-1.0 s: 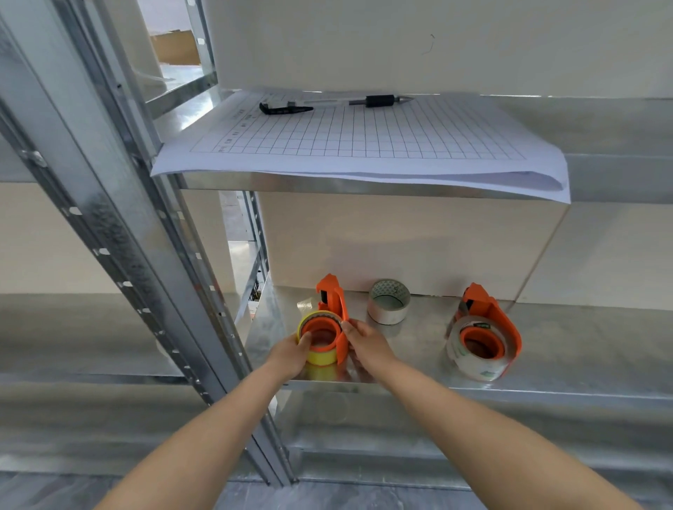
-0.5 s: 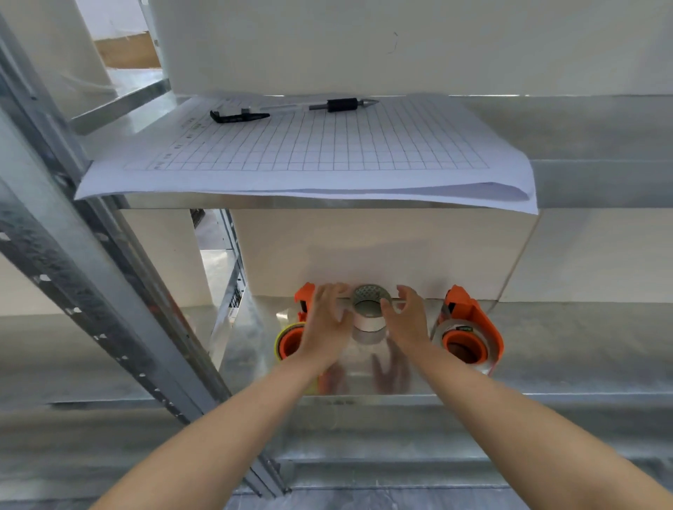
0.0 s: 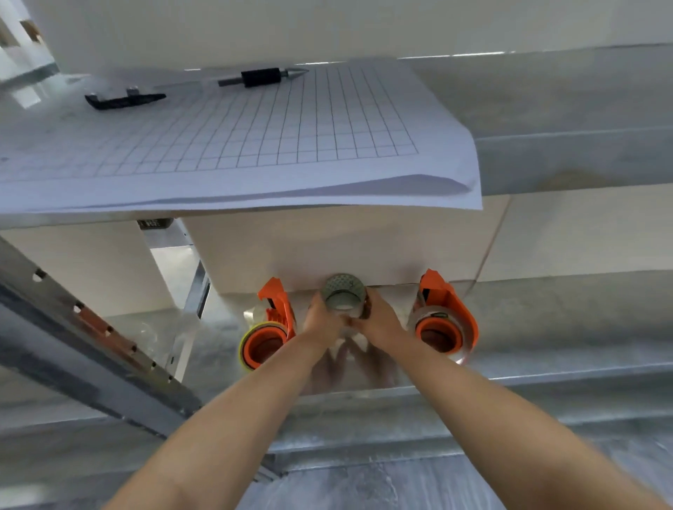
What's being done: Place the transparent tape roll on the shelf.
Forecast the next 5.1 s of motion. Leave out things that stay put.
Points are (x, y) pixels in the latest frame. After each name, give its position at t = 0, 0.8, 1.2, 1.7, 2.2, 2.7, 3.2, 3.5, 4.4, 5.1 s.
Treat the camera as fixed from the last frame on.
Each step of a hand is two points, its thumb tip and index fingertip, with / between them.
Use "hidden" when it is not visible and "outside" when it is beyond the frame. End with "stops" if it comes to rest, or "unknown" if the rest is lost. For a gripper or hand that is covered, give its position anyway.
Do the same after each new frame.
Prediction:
transparent tape roll with green-patterned core: (344, 295) (524, 314) outside outside outside outside outside outside outside outside
left hand: (350, 322)/(337, 295) (524, 335)/(512, 304) outside outside outside outside outside outside outside outside
right hand: (341, 316)/(347, 292) (504, 331)/(536, 313) outside outside outside outside outside outside outside outside

